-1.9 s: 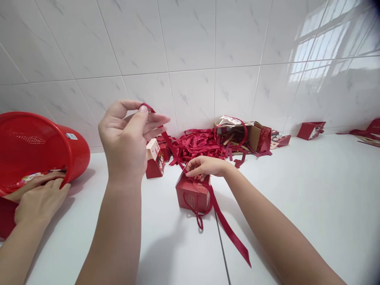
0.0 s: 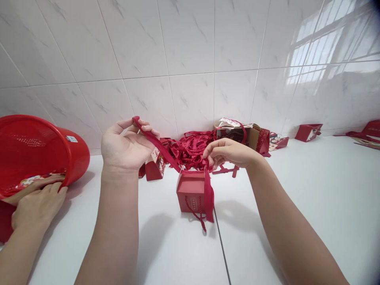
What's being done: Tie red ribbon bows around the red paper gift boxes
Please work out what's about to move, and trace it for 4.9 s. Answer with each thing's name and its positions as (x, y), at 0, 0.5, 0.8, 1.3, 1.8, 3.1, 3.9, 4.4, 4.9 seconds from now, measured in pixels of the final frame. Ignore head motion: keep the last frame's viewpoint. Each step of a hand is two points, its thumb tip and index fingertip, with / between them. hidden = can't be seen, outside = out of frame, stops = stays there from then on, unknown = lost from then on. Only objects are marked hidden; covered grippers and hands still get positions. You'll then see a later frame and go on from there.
red gift box with cord handle: (193, 193) (193, 193) (193, 193) (195, 193) (198, 195) (195, 203) stops
red satin ribbon: (191, 173) (193, 172) (193, 171) (196, 171) (198, 174) (193, 181) stops
left hand: (136, 123)/(132, 120) (139, 122)/(136, 117) (139, 123)/(139, 118) (146, 124)/(145, 120) (160, 121)/(156, 113) (167, 115)/(161, 117) (189, 133)/(179, 124) (186, 129)/(179, 133) (181, 128)/(178, 130)
right hand: (211, 157)/(206, 161) (213, 184)/(219, 178) (225, 171)/(221, 169) (219, 144)/(214, 144) (220, 123)/(220, 132) (223, 116)/(226, 118) (202, 123)/(203, 134) (204, 141)/(194, 149) (204, 142)/(195, 151)

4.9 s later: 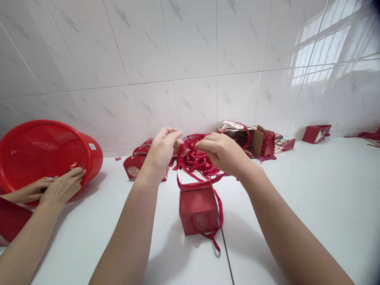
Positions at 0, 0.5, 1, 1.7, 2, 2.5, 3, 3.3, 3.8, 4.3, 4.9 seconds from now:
red gift box with cord handle: (199, 209) (198, 209) (199, 215) (203, 238) (207, 250) outside outside outside outside outside outside
red satin ribbon: (195, 186) (195, 184) (195, 179) (199, 197) (203, 207) (208, 224) (209, 231) (209, 230) (216, 232) (220, 238) (214, 237)
left hand: (184, 132)/(181, 135) (186, 137)/(191, 126) (139, 191)/(150, 186) (187, 200)/(183, 197) (185, 210)/(176, 204) (186, 249)/(181, 242) (210, 229)/(202, 241) (205, 231)/(210, 229) (210, 247)/(222, 227) (212, 237)/(223, 234) (195, 240)/(199, 240)
right hand: (207, 146)/(198, 155) (204, 144)/(198, 147) (250, 174)/(252, 181) (207, 202)/(205, 200) (222, 208)/(226, 198) (235, 206)/(234, 216) (206, 229)/(220, 240) (212, 227)/(218, 238) (219, 239)/(219, 243) (226, 243)/(232, 247) (230, 235)/(237, 239)

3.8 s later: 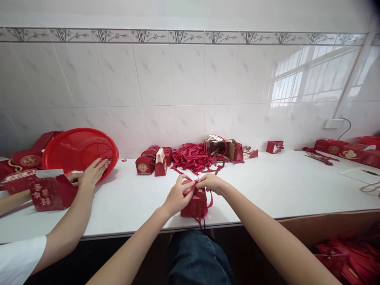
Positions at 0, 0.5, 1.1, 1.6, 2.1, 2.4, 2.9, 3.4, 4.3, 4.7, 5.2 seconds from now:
red gift box with cord handle: (194, 202) (198, 204) (198, 202) (197, 200) (194, 200) (195, 200) (188, 200) (224, 180) (271, 152) stops
red satin ribbon: (195, 184) (197, 187) (195, 188) (194, 187) (193, 186) (194, 187) (187, 186) hidden hidden hidden hidden
red satin ribbon: hidden hidden hidden hidden hidden hidden (201, 175) (201, 175) (207, 175) (215, 183) (208, 175)
left hand: (192, 189)/(198, 183) (193, 186)/(198, 187) (186, 188)/(188, 189) (191, 179)/(194, 184) (187, 184)/(183, 193) (185, 187)/(181, 192) (172, 188)/(174, 181) (187, 205)/(184, 193) (196, 179)/(196, 181) (212, 192)/(214, 193) (195, 175)/(189, 180)
right hand: (197, 188)/(196, 189) (199, 189)/(202, 189) (202, 188)/(205, 189) (203, 183)/(205, 185) (210, 187)/(211, 191) (207, 187)/(209, 191) (193, 206)/(193, 175) unknown

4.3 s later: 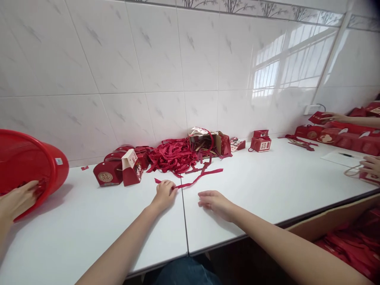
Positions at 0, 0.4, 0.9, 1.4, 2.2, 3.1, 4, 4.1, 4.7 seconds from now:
red satin ribbon: (189, 184) (199, 196) (189, 184) (174, 182) (149, 179) stops
small dark red paper strip: hidden hidden hidden hidden hidden (183, 173) (173, 181) (174, 182) (173, 184)
left hand: (177, 187)/(177, 190) (197, 205)/(199, 206) (175, 183)/(167, 190) unknown
right hand: (199, 196)/(198, 194) (207, 186)/(204, 188) (218, 179)/(215, 180) (226, 171)/(226, 169) (200, 160)/(205, 157) (186, 172)/(184, 171) (174, 184)/(171, 183) (174, 184)/(172, 183) (174, 186)/(173, 186)

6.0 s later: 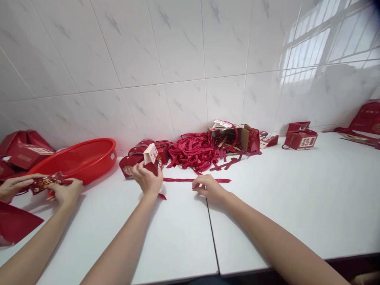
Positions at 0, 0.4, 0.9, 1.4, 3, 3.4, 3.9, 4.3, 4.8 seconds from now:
red gift box with cream top: (153, 161) (153, 161) (190, 177) (191, 182) (188, 181) (200, 178) (194, 180) stops
small dark red paper strip: (199, 187) (200, 178) hidden hidden hidden (180, 171) (170, 169) (178, 172) (186, 181)
left hand: (162, 167)/(147, 160) (152, 156)/(137, 146) (185, 172)/(185, 170) (186, 176)/(185, 175) unknown
right hand: (194, 189)/(193, 191) (197, 174)/(199, 175) (193, 180)/(194, 180) (195, 178)/(194, 179) (193, 182)/(197, 184) (202, 172)/(207, 175) (199, 178)/(204, 183) (191, 188)/(195, 192) (195, 186)/(196, 187)

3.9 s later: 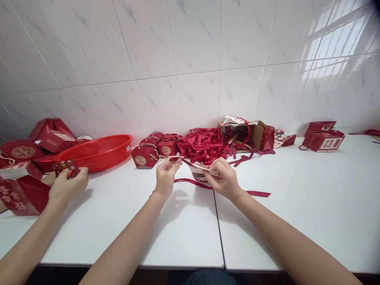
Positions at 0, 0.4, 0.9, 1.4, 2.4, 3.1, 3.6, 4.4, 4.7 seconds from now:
small dark red paper strip: (180, 160) (188, 163) (195, 173) (192, 173) (193, 173) (193, 175) (194, 178) (192, 177) (191, 177)
left hand: (182, 159)/(182, 160) (187, 165)/(184, 162) (193, 173)/(198, 170) (194, 171)/(199, 169) (195, 172)/(200, 172) (197, 174)/(201, 171) (195, 177)/(202, 175) (194, 175)/(192, 162) (194, 175)/(189, 159)
right hand: (208, 171)/(214, 176) (200, 180)/(203, 184) (203, 179)/(204, 180) (203, 178)/(204, 179) (202, 176)/(201, 177) (202, 176)/(198, 175) (204, 175)/(202, 174) (203, 175)/(198, 169) (202, 174)/(196, 172)

